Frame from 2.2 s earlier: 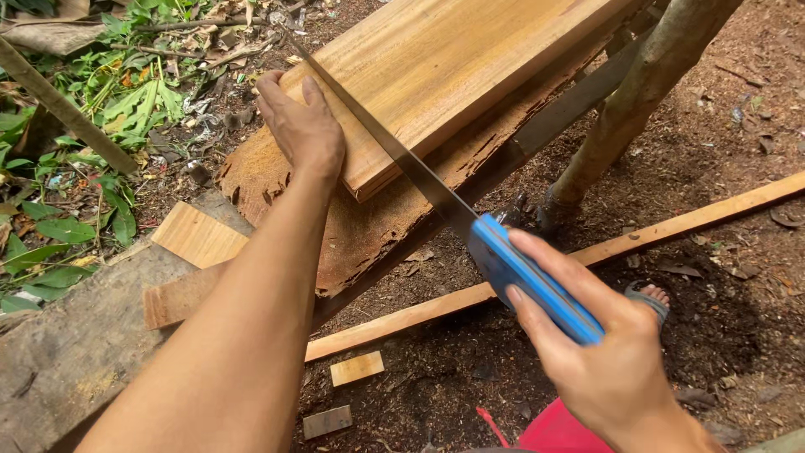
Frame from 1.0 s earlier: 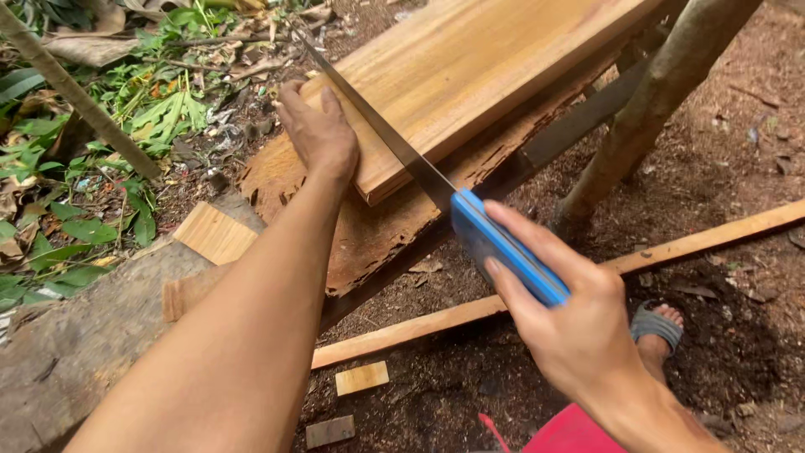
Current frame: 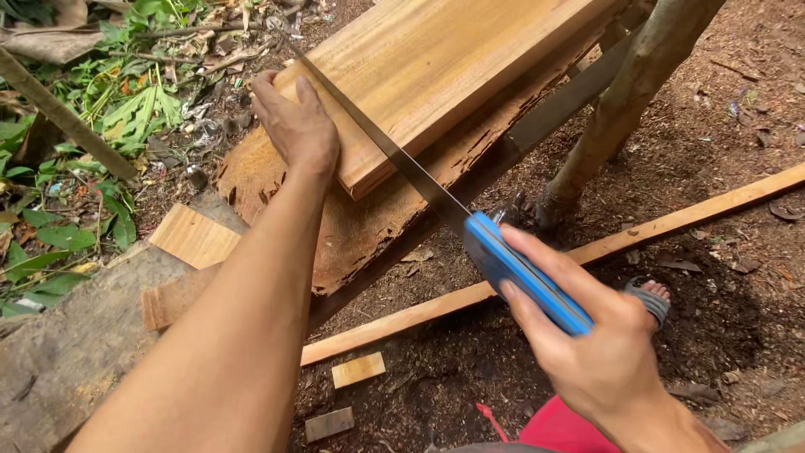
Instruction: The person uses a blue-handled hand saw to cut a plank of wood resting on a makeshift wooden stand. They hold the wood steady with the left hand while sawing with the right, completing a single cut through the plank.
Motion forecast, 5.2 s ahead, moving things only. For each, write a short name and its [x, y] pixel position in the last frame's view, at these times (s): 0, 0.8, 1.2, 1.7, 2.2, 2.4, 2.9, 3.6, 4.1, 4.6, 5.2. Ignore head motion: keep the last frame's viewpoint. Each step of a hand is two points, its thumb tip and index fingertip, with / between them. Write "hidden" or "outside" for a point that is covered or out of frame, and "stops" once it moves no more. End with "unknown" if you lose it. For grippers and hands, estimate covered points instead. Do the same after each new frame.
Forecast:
blue-handled hand saw: [460, 220] [395, 157] [439, 202] [408, 170] [384, 147] [438, 202] [401, 159] [422, 185] [394, 148] [397, 152] [431, 189]
left hand: [298, 76]/[276, 73] [291, 70]/[264, 64] [295, 73]/[268, 67] [284, 70]/[261, 69] [284, 64]/[259, 62] [291, 65]/[268, 62] [285, 66]/[261, 64] [279, 60]/[254, 60] [285, 61]/[260, 61] [287, 64]/[261, 64] [292, 62]/[266, 63]
right hand: [508, 292]/[515, 226] [447, 230]/[446, 166] [485, 272]/[490, 206] [454, 246]/[457, 180] [436, 226]/[435, 165] [488, 279]/[493, 211] [448, 238]/[450, 175] [472, 260]/[475, 192] [448, 221]/[449, 158] [447, 222]/[451, 160] [477, 262]/[484, 201]

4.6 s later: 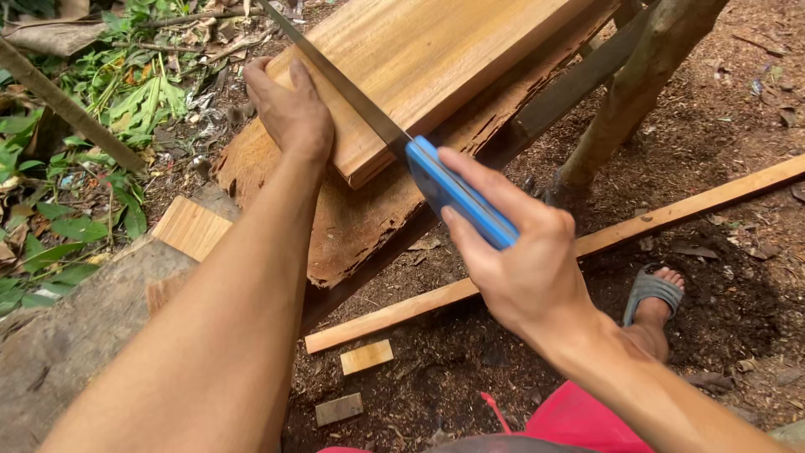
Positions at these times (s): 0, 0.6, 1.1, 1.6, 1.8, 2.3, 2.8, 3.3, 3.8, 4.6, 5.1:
blue-handled hand saw: [402, 146] [438, 183] [472, 223] [408, 113] [452, 105] [470, 117] [461, 130] [449, 134] [424, 141] [398, 145] [402, 144]
left hand: [294, 58]/[269, 58] [299, 55]/[273, 57] [297, 66]/[274, 64] [292, 60]/[258, 52] [350, 91]/[318, 46] [314, 64]/[307, 25] [308, 55]/[302, 30] [283, 59]/[256, 41] [284, 86]/[267, 83] [317, 81]/[296, 61] [321, 84]/[302, 61]
right hand: [454, 217]/[458, 153] [485, 258]/[493, 196] [517, 295]/[524, 230] [458, 191]/[473, 116] [504, 174]/[530, 101] [524, 187]/[547, 118] [516, 202]/[536, 135] [506, 207]/[527, 138] [476, 218]/[493, 149] [451, 219]/[456, 153] [448, 214]/[443, 146]

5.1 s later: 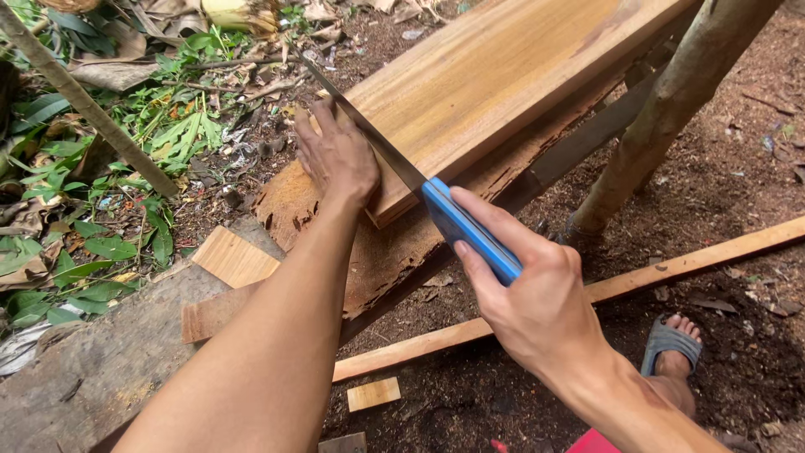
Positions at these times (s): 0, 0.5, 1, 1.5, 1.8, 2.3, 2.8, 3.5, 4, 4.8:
blue-handled hand saw: [419, 186] [436, 197] [472, 247] [414, 182] [478, 254] [457, 232] [433, 207] [459, 241] [427, 198] [466, 249]
right hand: [460, 252]/[456, 190] [472, 261]/[478, 204] [515, 322]/[524, 253] [458, 250]/[455, 189] [518, 320]/[527, 251] [503, 313]/[509, 250] [485, 287]/[491, 228] [505, 317]/[514, 257] [473, 276]/[476, 219] [511, 325]/[521, 266]

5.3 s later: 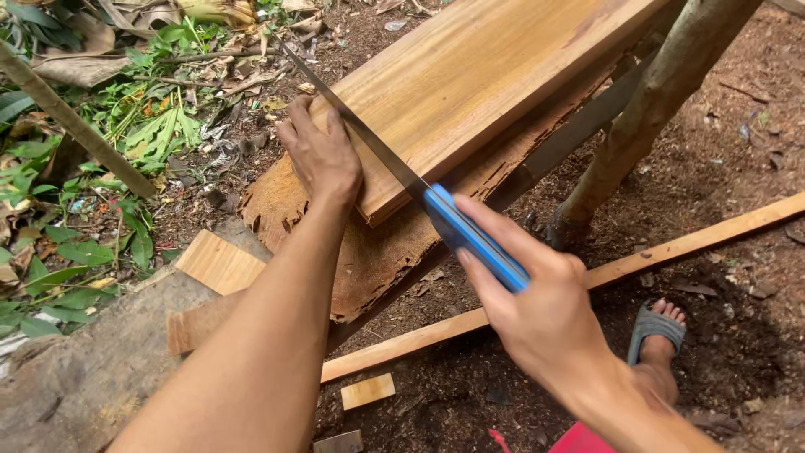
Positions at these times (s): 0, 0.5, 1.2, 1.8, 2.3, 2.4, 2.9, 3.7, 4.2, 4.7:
blue-handled hand saw: [421, 193] [416, 192] [428, 195] [408, 179] [438, 210] [424, 198] [457, 233] [413, 183] [447, 223] [476, 262]
right hand: [473, 271]/[474, 213] [465, 266]/[466, 207] [469, 268]/[469, 206] [454, 254]/[454, 194] [476, 277]/[486, 219] [469, 266]/[470, 205] [491, 294]/[502, 231] [457, 255]/[456, 191] [488, 288]/[497, 228] [516, 330]/[524, 257]

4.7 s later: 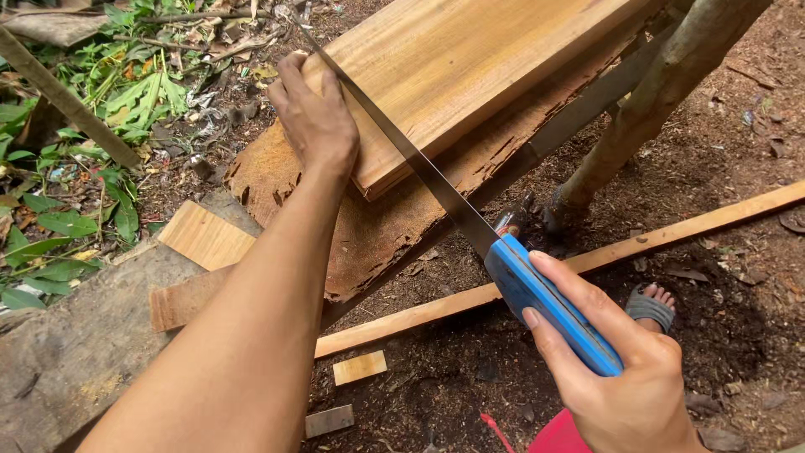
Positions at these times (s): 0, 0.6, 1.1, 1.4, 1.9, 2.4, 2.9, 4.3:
blue-handled hand saw: [483, 243] [452, 203] [389, 130] [388, 127] [392, 126] [378, 125] [376, 116] [482, 239]
left hand: [326, 77]/[304, 63] [329, 80]/[307, 67] [329, 77]/[306, 61] [331, 80]/[309, 65] [329, 73]/[275, 65] [323, 75]/[279, 56] [326, 76]/[297, 67] [321, 72]/[301, 58]
right hand: [521, 314]/[534, 240] [494, 278]/[503, 204] [433, 192]/[433, 125] [432, 194]/[437, 123] [439, 216]/[446, 215] [432, 205]/[456, 248] [435, 204]/[457, 251] [541, 323]/[549, 257]

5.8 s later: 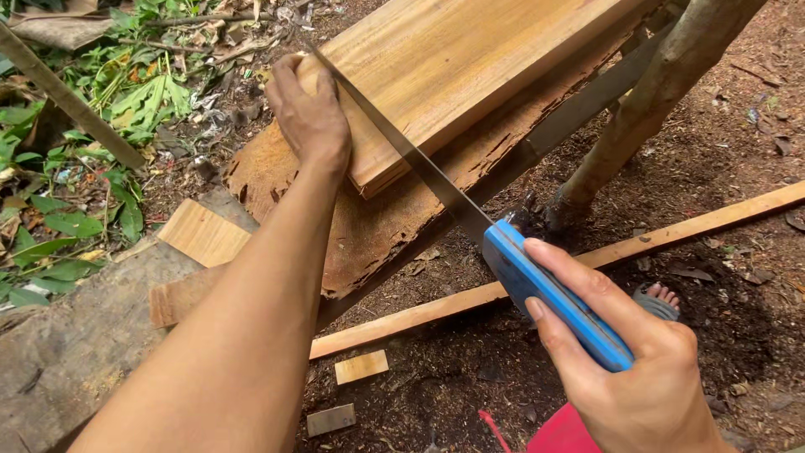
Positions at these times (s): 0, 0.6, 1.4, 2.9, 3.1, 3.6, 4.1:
blue-handled hand saw: [478, 230] [419, 162] [471, 223] [415, 148] [428, 167] [411, 139] [424, 164]
left hand: [323, 73]/[302, 60] [320, 72]/[299, 62] [319, 75]/[298, 65] [314, 73]/[299, 60] [311, 68]/[300, 57] [306, 63]/[295, 53] [317, 78]/[318, 75]
right hand: [535, 313]/[544, 242] [473, 242]/[475, 176] [512, 292]/[520, 219] [452, 215]/[449, 151] [469, 241]/[466, 174] [444, 205]/[442, 140] [462, 231]/[462, 166]

